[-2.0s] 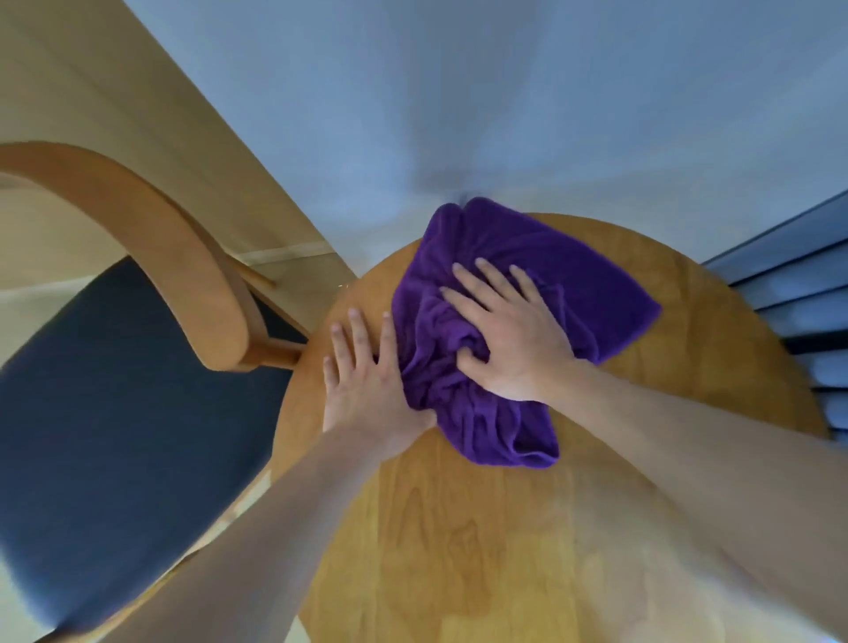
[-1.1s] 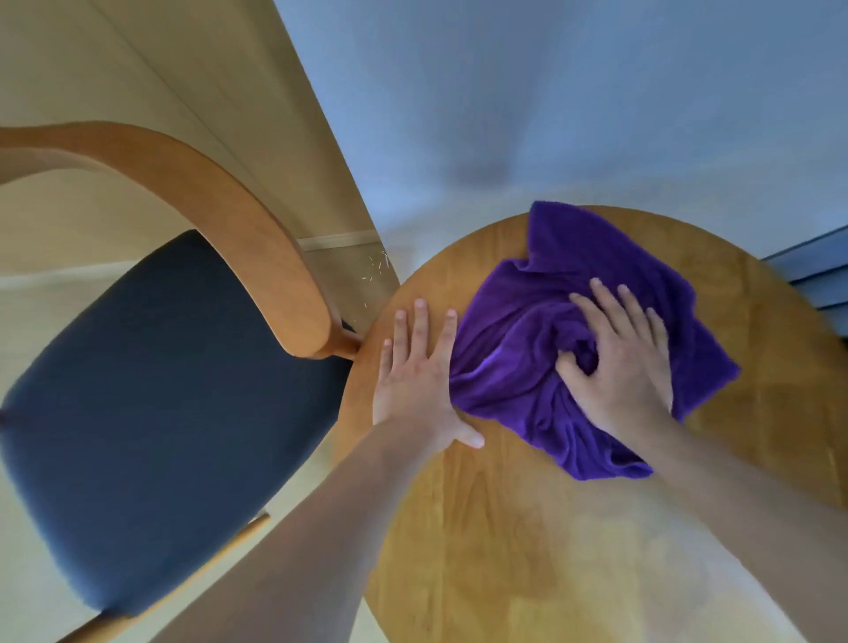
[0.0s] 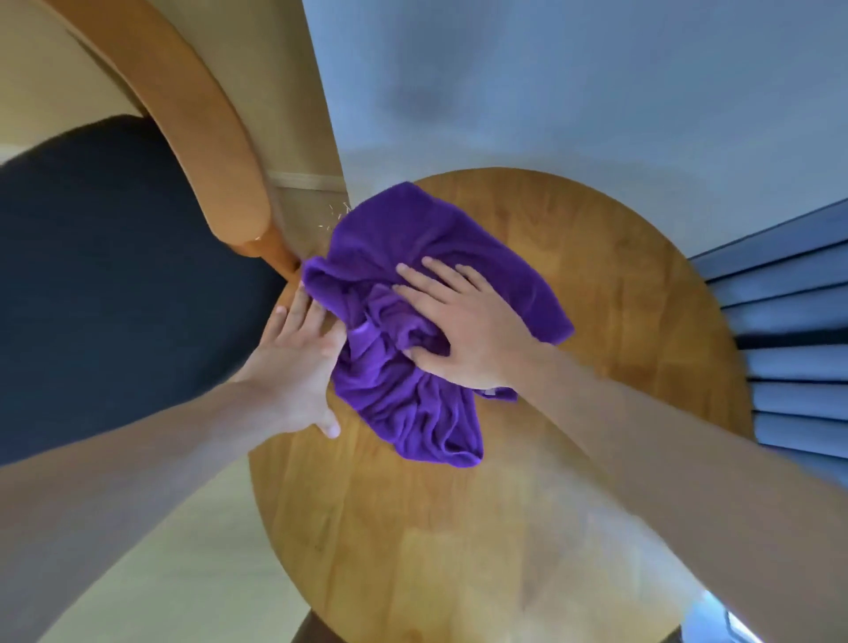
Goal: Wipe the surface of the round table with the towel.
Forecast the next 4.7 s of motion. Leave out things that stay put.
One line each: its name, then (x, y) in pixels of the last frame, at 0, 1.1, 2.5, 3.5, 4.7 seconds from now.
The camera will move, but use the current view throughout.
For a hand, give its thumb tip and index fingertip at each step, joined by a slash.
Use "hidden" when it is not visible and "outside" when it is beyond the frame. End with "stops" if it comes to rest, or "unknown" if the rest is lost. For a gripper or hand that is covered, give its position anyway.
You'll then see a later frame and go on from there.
purple towel: (421, 316) (428, 302) (371, 336) (346, 375) (457, 571)
left hand: (349, 440)/(353, 296) (343, 427)/(313, 307) (332, 438)/(281, 382) (336, 426)/(295, 381) outside/(416, 577)
right hand: (411, 348)/(399, 286) (375, 305)/(377, 245) (326, 333)/(338, 280) (344, 357)/(331, 308) (483, 601)/(467, 528)

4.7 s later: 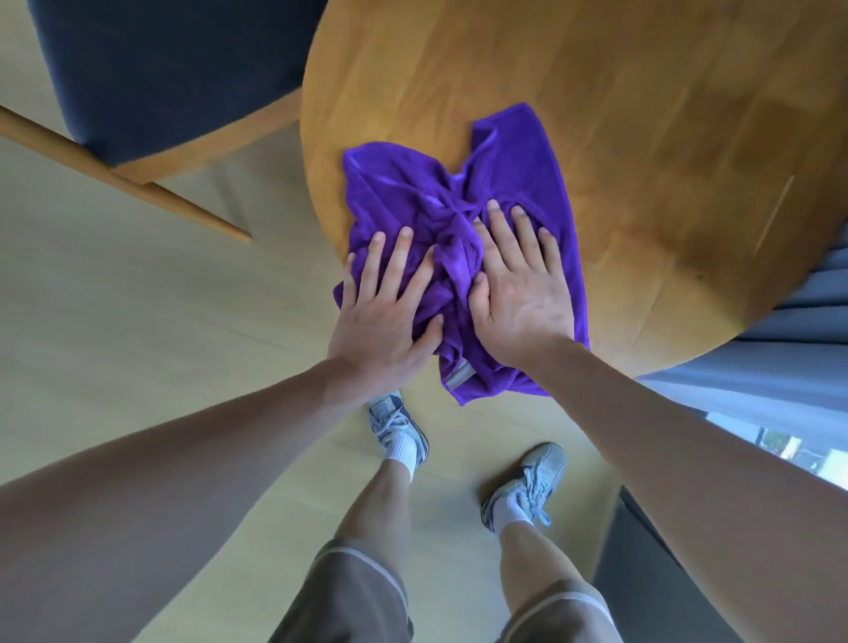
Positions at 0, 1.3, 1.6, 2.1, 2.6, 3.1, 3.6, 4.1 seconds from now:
purple towel: (464, 252) (666, 216) (666, 193) (711, 67) outside outside outside (439, 52)
left hand: (435, 316)/(425, 254) (594, 272)/(623, 196) (572, 251)/(626, 209) (645, 138)/(669, 79) outside outside (421, 34)/outside (391, 116)/(406, 44)
right hand: (481, 272)/(484, 221) (712, 229)/(779, 193) (694, 202)/(709, 136) (752, 42)/outside outside outside outside (451, 64)/(468, 22)

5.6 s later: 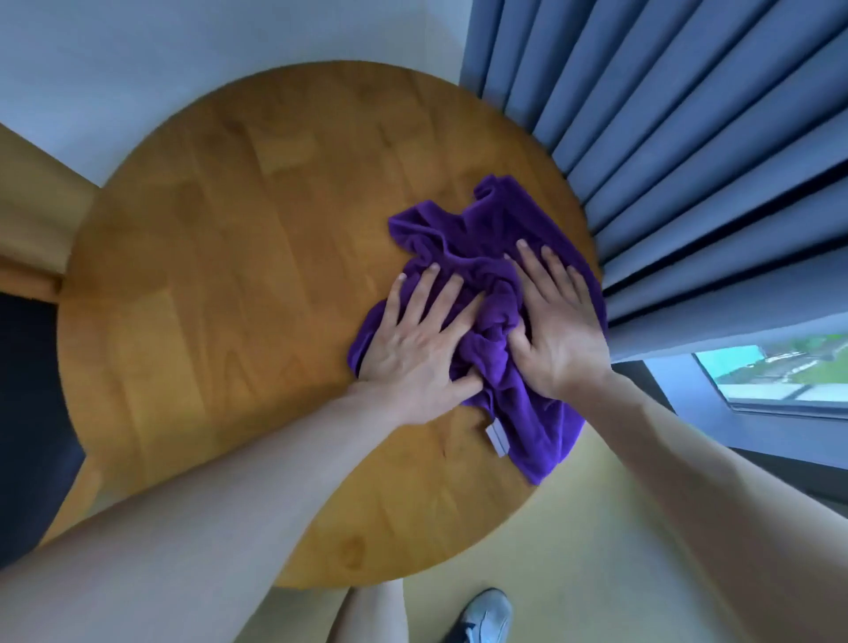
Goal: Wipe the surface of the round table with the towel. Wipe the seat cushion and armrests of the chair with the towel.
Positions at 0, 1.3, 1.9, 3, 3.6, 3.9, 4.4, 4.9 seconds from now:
purple towel: (493, 318) (275, 252) (324, 355) (43, 510) outside outside outside outside
left hand: (480, 370)/(478, 291) (280, 317)/(224, 272) (319, 439)/(273, 377) outside outside outside outside outside
right hand: (509, 315)/(509, 259) (284, 247)/(272, 209) (341, 364)/(332, 303) (56, 462)/(42, 443) outside outside outside outside

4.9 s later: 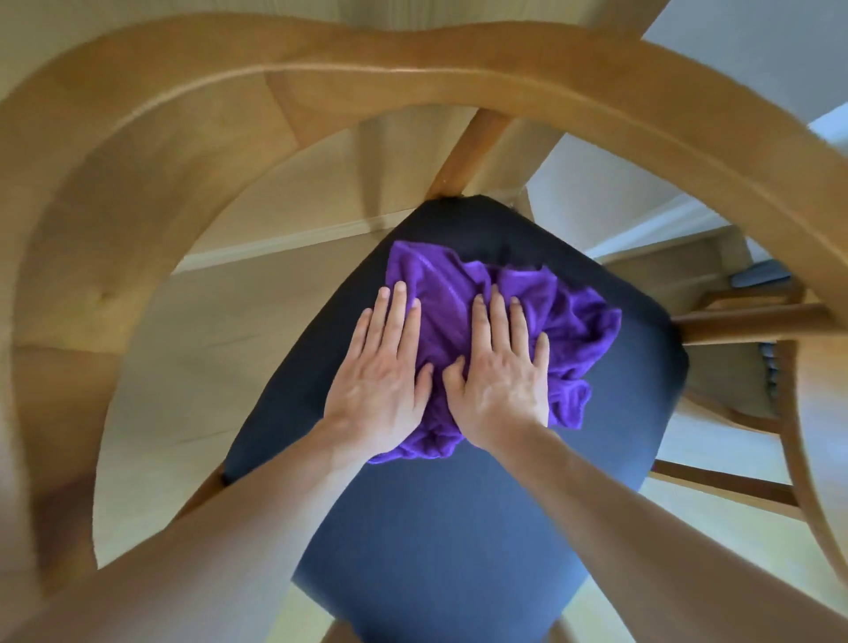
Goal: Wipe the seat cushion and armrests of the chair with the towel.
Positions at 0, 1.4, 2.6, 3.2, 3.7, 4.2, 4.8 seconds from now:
purple towel: (484, 345) (469, 293) (497, 314) (497, 300) (478, 303) (534, 328) (599, 374)
left hand: (425, 361)/(407, 301) (443, 224)/(439, 204) (466, 281)/(462, 237) (447, 238)/(451, 212) (460, 252)/(452, 201) (549, 286)/(555, 235) (610, 329)/(620, 283)
right hand: (458, 356)/(485, 298) (465, 235)/(463, 204) (489, 283)/(481, 242) (498, 259)/(490, 201) (474, 247)/(481, 201) (560, 291)/(572, 246) (636, 348)/(635, 306)

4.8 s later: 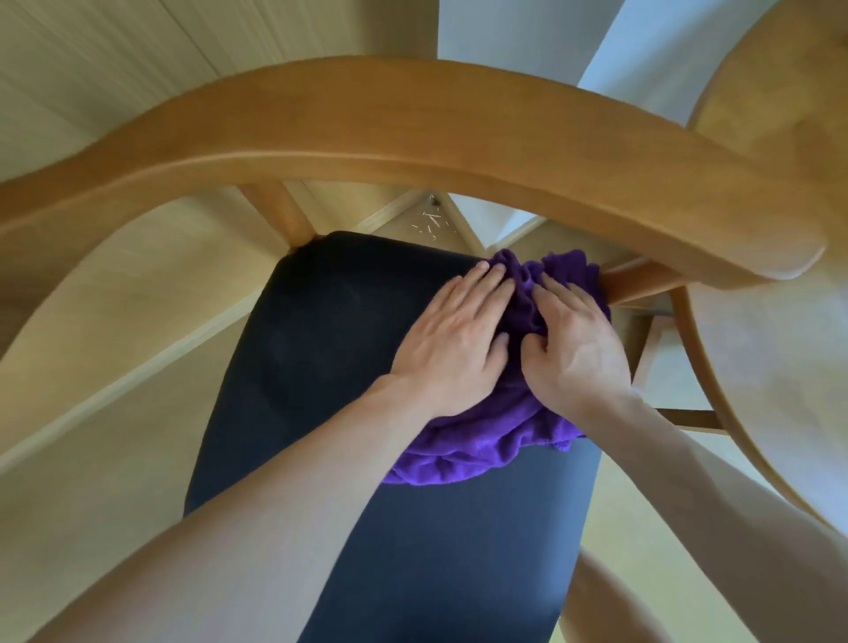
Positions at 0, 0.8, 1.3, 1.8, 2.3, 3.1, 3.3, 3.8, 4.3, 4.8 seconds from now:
purple towel: (510, 378) (499, 394) (468, 382) (470, 399) (454, 407) (478, 419) (473, 390) (469, 370) (432, 353) (435, 383)
left hand: (500, 330)/(502, 273) (357, 294)/(345, 237) (348, 300)/(345, 240) (345, 301)/(345, 239) (345, 300)/(345, 238) (344, 304)/(346, 239) (344, 304)/(345, 239) (354, 301)/(347, 239) (301, 362)/(277, 296) (297, 362)/(279, 295)
right hand: (538, 338)/(532, 288) (500, 364)/(520, 305) (481, 316)/(495, 256) (443, 389)/(451, 323) (436, 328)/(443, 287) (495, 393)/(466, 365) (506, 290)/(498, 255) (430, 325)/(450, 260) (381, 280)/(404, 223) (403, 419)/(351, 363)

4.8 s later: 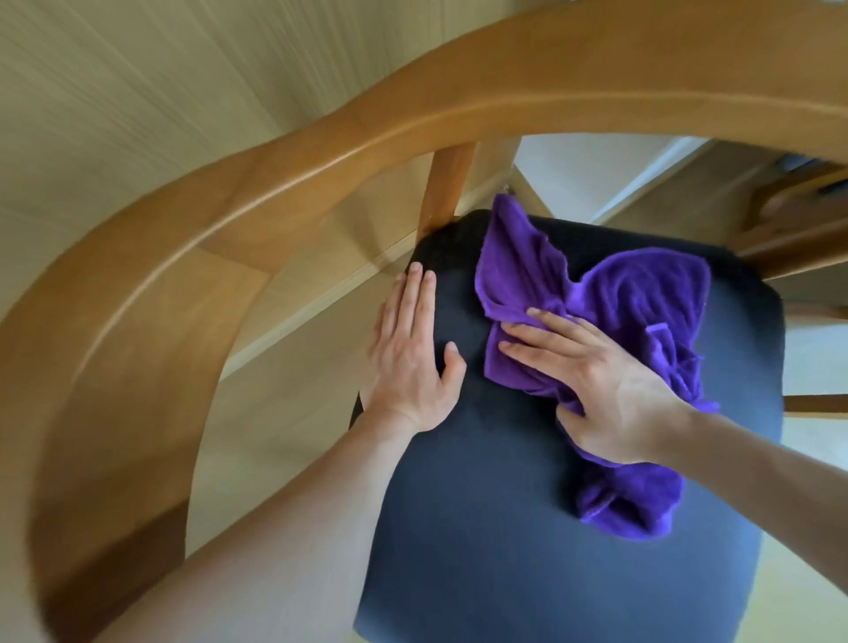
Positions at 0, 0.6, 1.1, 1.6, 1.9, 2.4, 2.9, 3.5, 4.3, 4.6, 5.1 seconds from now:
purple towel: (610, 358) (588, 342) (712, 487) (708, 357) (712, 364) (774, 384) (740, 377) (733, 333) (773, 346) (747, 369) (784, 388)
left hand: (446, 342)/(423, 273) (444, 345)/(423, 275) (442, 340)/(422, 274) (611, 300)/(600, 223) stops
right hand: (568, 398)/(508, 341) (522, 364)/(512, 299) (733, 432)/(714, 408) (677, 290)/(684, 221) (667, 313)/(676, 293) (778, 335)/(773, 314) (680, 368)/(702, 351) (685, 308)/(712, 247) (757, 301)/(788, 284) (730, 332)/(769, 309) (843, 339)/(839, 332)

